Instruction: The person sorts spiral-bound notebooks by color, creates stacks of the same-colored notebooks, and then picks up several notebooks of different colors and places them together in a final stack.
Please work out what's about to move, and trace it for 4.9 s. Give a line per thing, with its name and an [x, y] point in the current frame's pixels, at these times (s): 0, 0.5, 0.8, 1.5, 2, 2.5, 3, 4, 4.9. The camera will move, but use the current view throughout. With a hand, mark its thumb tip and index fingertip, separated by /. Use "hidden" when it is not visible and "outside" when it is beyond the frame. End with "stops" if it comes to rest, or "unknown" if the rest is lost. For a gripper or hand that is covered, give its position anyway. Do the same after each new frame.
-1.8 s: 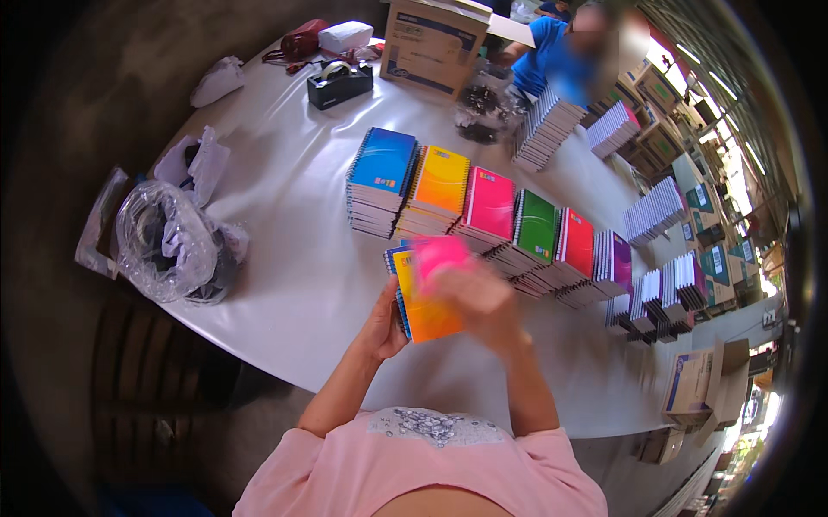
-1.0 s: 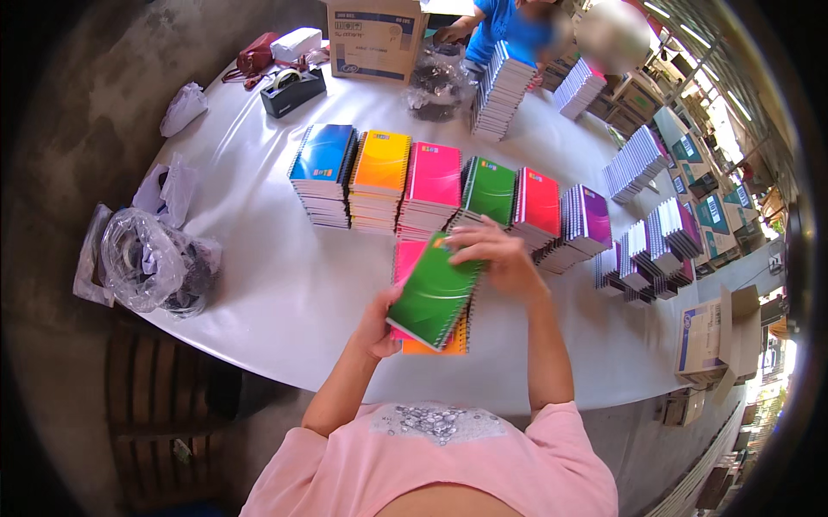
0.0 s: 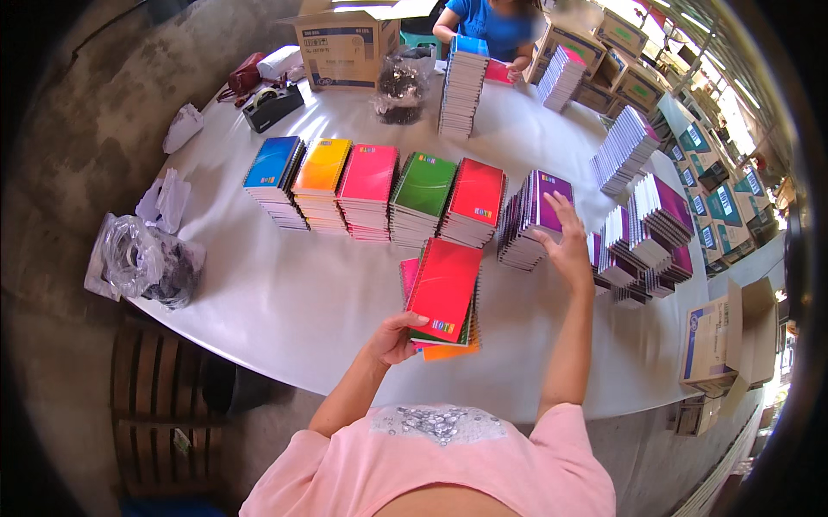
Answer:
bundle of assorted-color spiral notebooks: [442, 296] [446, 291] [411, 300] [345, 293] [352, 297] [419, 308] [516, 339] [565, 343] [663, 331]
left hand: [419, 315]/[438, 308] [417, 311]/[443, 301] [389, 320]/[406, 303] [325, 308]/[348, 292] [339, 313]/[362, 304] [399, 316]/[418, 311] [484, 351]/[499, 327] [562, 371]/[557, 325] [675, 332]/[645, 311]
right hand: [543, 231]/[538, 209] [450, 330]/[444, 310] [469, 217]/[473, 194] [408, 214]/[415, 195] [363, 333]/[354, 317] [537, 276]/[535, 260] [528, 347]/[554, 309] [550, 360]/[575, 336] [653, 360]/[664, 352]

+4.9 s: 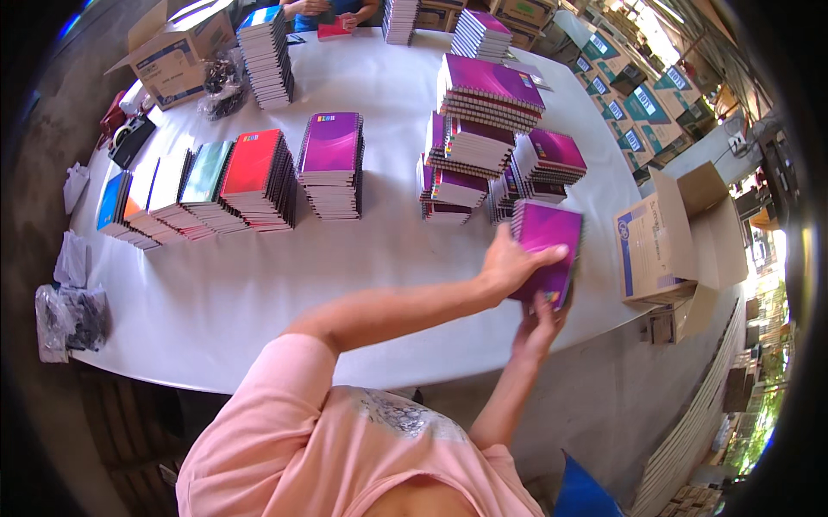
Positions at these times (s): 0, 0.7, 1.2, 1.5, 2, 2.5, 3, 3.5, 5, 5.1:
bundle of assorted-color spiral notebooks: [545, 252] [583, 128] [568, 142] [574, 144] stops
bundle of assorted-color spiral notebooks: hidden hidden hidden hidden hidden hidden [90, 217] [96, 254] [128, 298] [114, 299]
left hand: [562, 250]/[521, 230] [542, 175]/[529, 194] [533, 204]/[522, 216] [554, 266]/[561, 252] unknown
right hand: [543, 292]/[569, 277] [610, 151]/[602, 157] [593, 156]/[588, 163] [597, 158]/[584, 166] [640, 207]/[629, 211] [601, 242]/[636, 216] [109, 232]/[102, 206] [118, 276]/[109, 267] [113, 247]/[100, 244] [138, 251]/[127, 247]

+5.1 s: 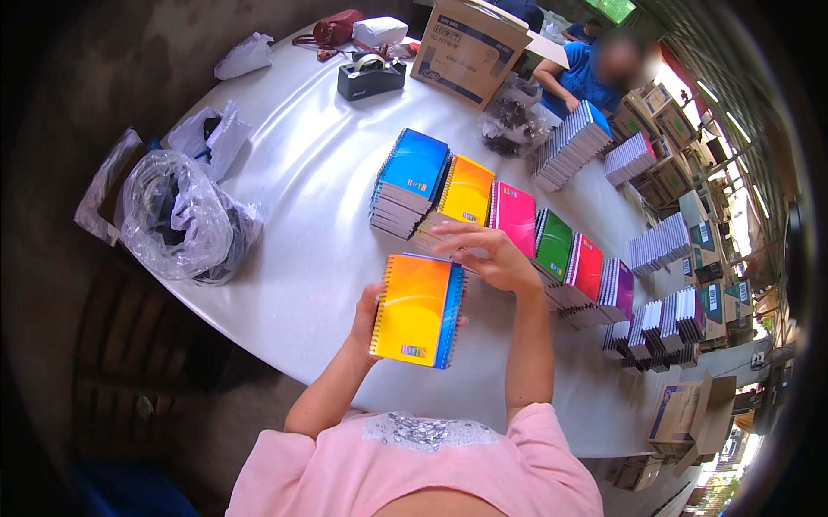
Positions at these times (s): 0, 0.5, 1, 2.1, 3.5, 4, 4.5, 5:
bundle of assorted-color spiral notebooks: [417, 310] [431, 291] [456, 291] [500, 314] [465, 371] [365, 327] [377, 298] [414, 321]
left hand: [384, 282]/[446, 276] [419, 290]/[441, 267] [446, 284]/[462, 264] [476, 312]/[494, 285] [435, 357]/[468, 336] [331, 325]/[355, 308] [348, 290]/[377, 277] [386, 318]/[417, 306]
right hand: [455, 264]/[440, 247] [506, 253]/[507, 232] [542, 230]/[544, 216] [565, 288]/[573, 270] [507, 323]/[490, 322] [398, 195]/[407, 157] [504, 206]/[506, 188] [502, 242]/[497, 221]

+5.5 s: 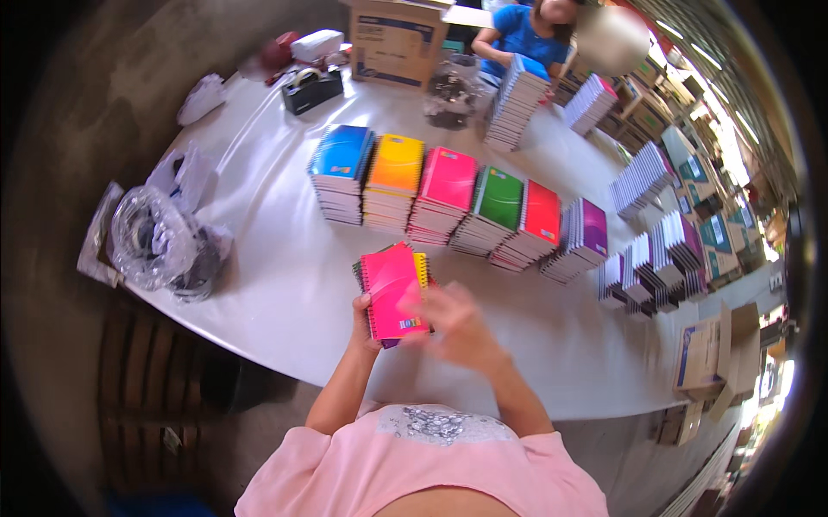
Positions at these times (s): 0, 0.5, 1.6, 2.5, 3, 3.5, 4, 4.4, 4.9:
bundle of assorted-color spiral notebooks: [393, 295] [486, 313] [616, 367] [624, 365] [711, 346] [730, 275] [715, 268] [717, 271] [705, 267]
left hand: [364, 294]/[399, 279] [459, 304]/[481, 298] [597, 381]/[611, 334] [598, 382]/[603, 350] [703, 338]/[686, 315] [735, 249]/[723, 211] [704, 278]/[707, 271] [702, 275]/[700, 270] [692, 328]/[701, 294]
right hand: [418, 329]/[419, 294] [597, 279]/[602, 267] [599, 382]/[626, 350] [614, 381]/[630, 357] [712, 353]/[712, 339] [730, 272]/[724, 269] [713, 265]/[706, 265] [713, 264]/[704, 268] [712, 269]/[698, 271]

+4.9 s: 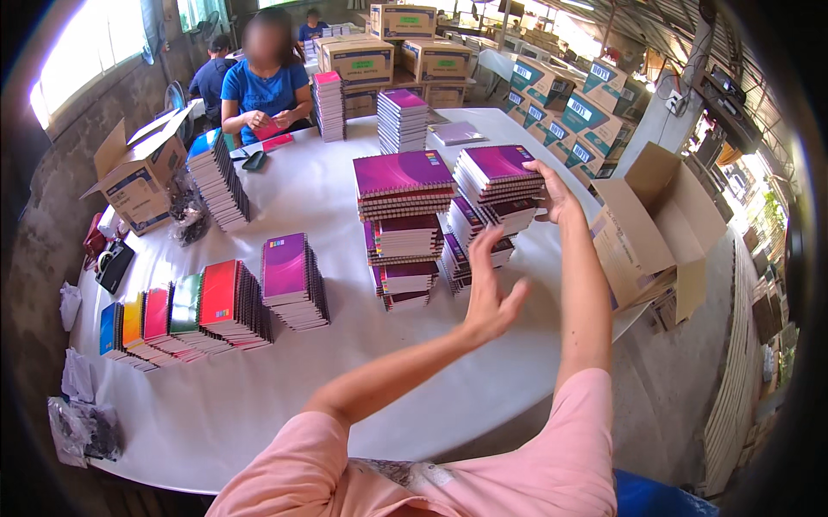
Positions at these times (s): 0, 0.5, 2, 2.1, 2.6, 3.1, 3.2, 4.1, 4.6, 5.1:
bundle of assorted-color spiral notebooks: hidden hidden [112, 329] [112, 329] [112, 329] [118, 339] [115, 340] [137, 402] [164, 412] [185, 417]
left hand: [520, 275]/[499, 221] [521, 242]/[482, 205] [229, 453]/[222, 437] [213, 462]/[206, 447] [138, 425]/[146, 413] [106, 366]/[119, 355] [107, 366]/[121, 355] [145, 411]/[155, 398] [145, 403]/[169, 396] [181, 418]/[195, 411]
right hand: [529, 163]/[523, 178] [527, 161]/[512, 175] [136, 344]/[123, 328] [122, 353]/[108, 334] [128, 343]/[124, 328] [120, 336]/[121, 327] [119, 337]/[119, 330] [153, 419]/[145, 411] [157, 361]/[145, 353] [205, 328]/[192, 316]

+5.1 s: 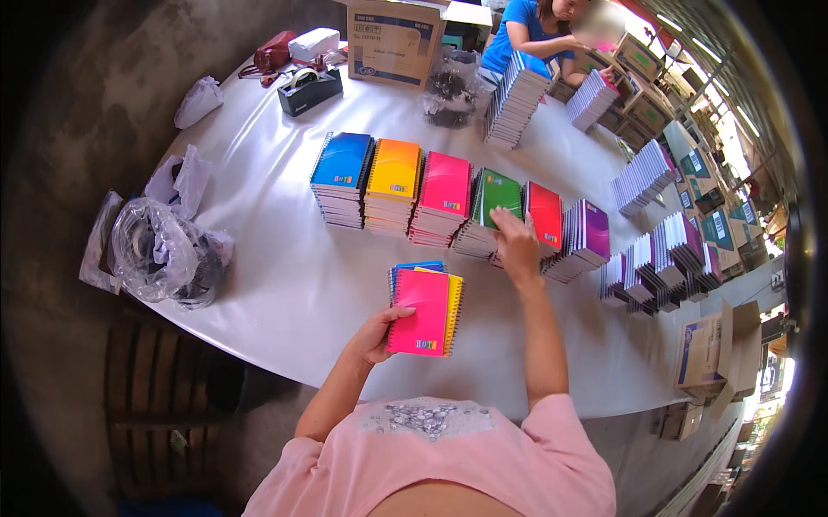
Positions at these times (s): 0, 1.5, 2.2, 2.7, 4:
bundle of assorted-color spiral notebooks: [423, 310] [512, 312] [463, 330] [424, 329] [533, 342]
left hand: [410, 308]/[424, 305] [500, 308]/[506, 305] [433, 305]/[464, 305] [402, 322]/[423, 318] [522, 339]/[531, 338]
right hand: [498, 232]/[492, 212] [568, 301]/[568, 286] [539, 275]/[542, 266] [489, 226]/[487, 211] [555, 361]/[581, 333]

